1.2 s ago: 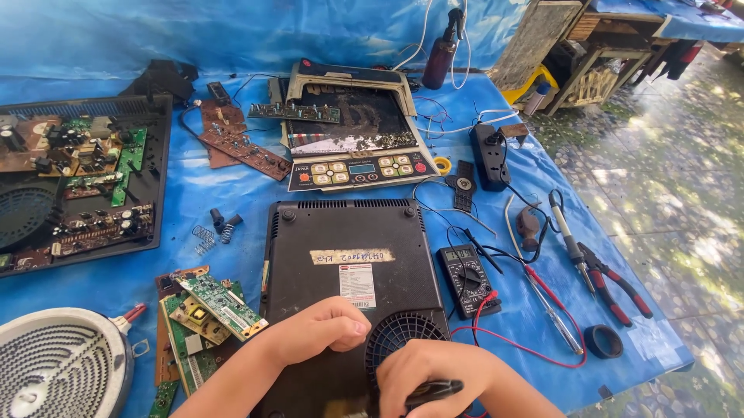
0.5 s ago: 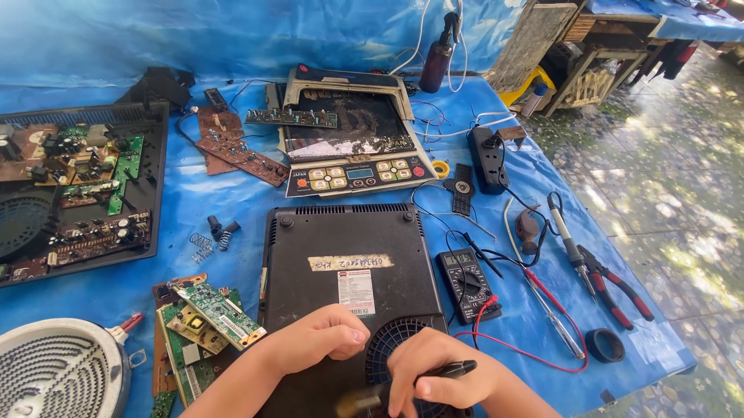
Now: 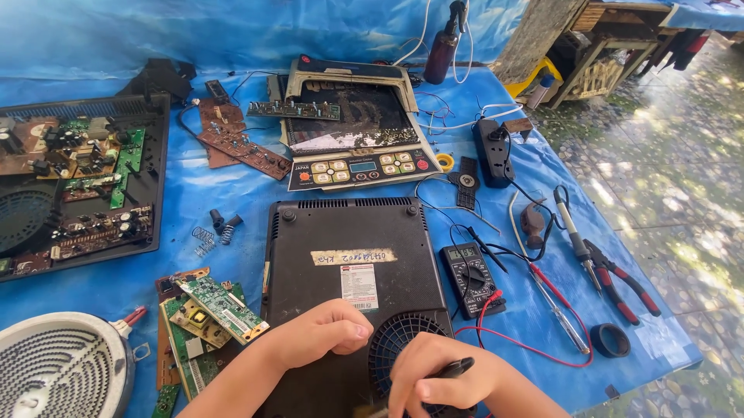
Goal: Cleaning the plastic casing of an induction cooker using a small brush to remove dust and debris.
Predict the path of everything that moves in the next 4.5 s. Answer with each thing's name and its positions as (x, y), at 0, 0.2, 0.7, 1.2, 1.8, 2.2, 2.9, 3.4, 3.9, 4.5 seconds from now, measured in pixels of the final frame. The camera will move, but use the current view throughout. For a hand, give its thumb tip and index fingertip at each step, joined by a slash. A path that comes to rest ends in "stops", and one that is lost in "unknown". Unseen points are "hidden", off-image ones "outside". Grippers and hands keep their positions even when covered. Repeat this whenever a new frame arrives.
small black-handled brush: (416, 391) (404, 377) (423, 379) (419, 365) (425, 371) (427, 371) (428, 359) (427, 354) (431, 366) (438, 361)
right hand: (412, 383)/outside (414, 376)/(387, 409) (424, 365)/(395, 403) (425, 345)/(392, 381) (425, 353)/(393, 394) (434, 356)/(399, 399) (434, 340)/(397, 381) (436, 336)/(397, 370) (431, 352)/(400, 394) (440, 346)/(407, 390)

